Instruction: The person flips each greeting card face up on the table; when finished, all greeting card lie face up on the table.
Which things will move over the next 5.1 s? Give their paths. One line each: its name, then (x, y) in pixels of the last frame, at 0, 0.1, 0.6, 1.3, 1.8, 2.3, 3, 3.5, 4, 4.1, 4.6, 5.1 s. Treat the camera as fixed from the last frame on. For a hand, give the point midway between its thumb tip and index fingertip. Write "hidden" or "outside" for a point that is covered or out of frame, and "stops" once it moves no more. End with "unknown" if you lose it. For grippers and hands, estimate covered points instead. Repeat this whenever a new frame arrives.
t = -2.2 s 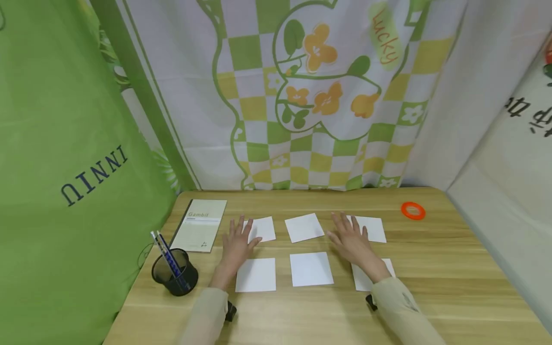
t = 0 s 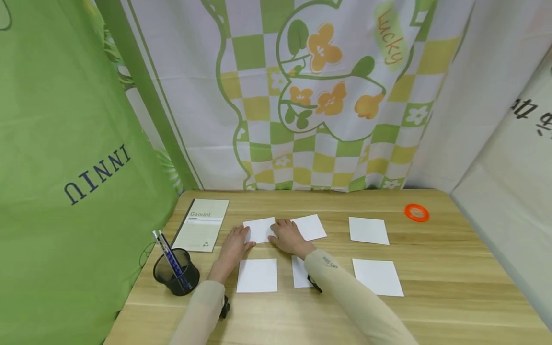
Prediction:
left hand: (256, 234) (256, 234) (256, 234) (257, 235) (253, 236) (253, 237) (249, 233) (252, 231) (250, 228) (250, 227) (246, 221) (242, 219)

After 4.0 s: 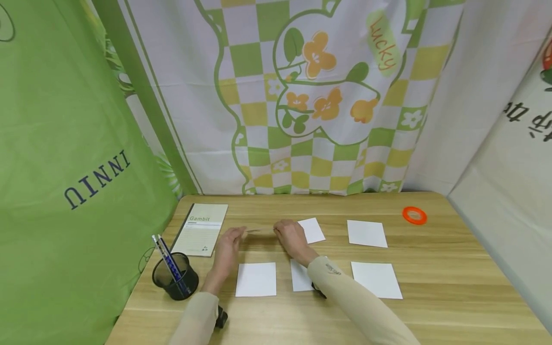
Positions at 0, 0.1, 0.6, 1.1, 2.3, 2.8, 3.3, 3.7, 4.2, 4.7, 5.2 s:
white greeting card with red Chinese characters: (260, 230) (259, 229) (257, 228) (256, 227) stops
left hand: (249, 231) (248, 230) (245, 224) (241, 223) (245, 229) stops

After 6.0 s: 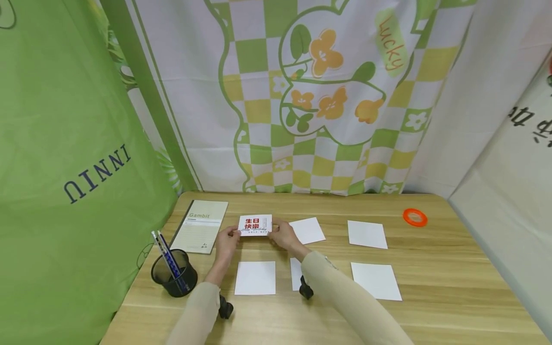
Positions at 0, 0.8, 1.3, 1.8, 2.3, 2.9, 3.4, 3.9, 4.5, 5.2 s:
left hand: (244, 228) (246, 230) (245, 230) (246, 230) (246, 232) (245, 235) (250, 228) (273, 231) (296, 237) (299, 243)
right hand: (274, 227) (275, 232) (277, 230) (277, 231) (276, 234) (275, 235) (279, 230) (289, 225) (307, 221) (319, 225)

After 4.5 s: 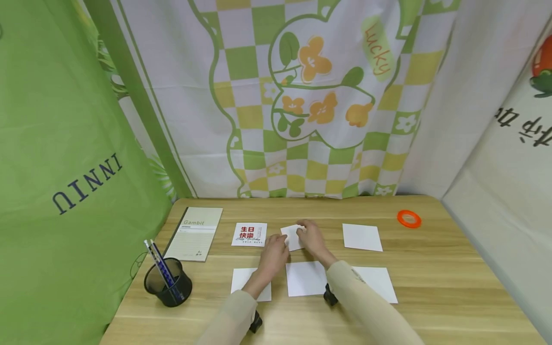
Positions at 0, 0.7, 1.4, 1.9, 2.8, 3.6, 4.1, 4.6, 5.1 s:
right hand: (302, 225) (313, 228) (313, 224) (319, 226) (320, 230) (319, 233) (319, 234) (316, 232) (316, 230)

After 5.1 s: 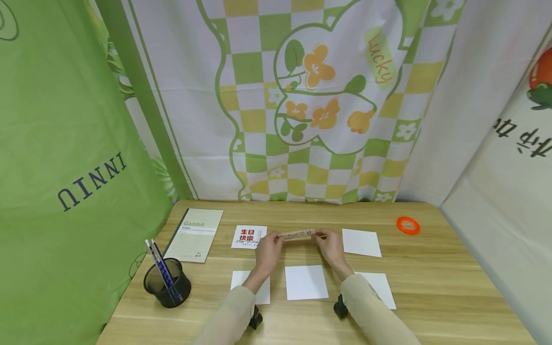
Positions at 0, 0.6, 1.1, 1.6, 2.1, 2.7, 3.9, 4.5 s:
left hand: (287, 236) (285, 233) (285, 233) (285, 236) (286, 234) (285, 237) (286, 247) (285, 248)

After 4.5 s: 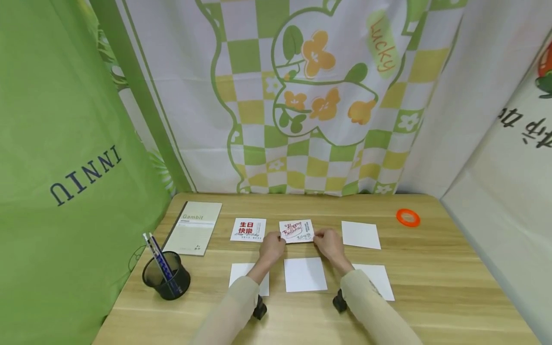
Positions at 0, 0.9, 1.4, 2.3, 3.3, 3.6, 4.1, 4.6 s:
left hand: (285, 241) (303, 224) (327, 228) (348, 240) (348, 242) (348, 240) (343, 241) (341, 236)
right hand: (318, 236) (331, 228) (360, 222) (381, 229) (374, 227) (378, 226) (377, 230) (376, 235)

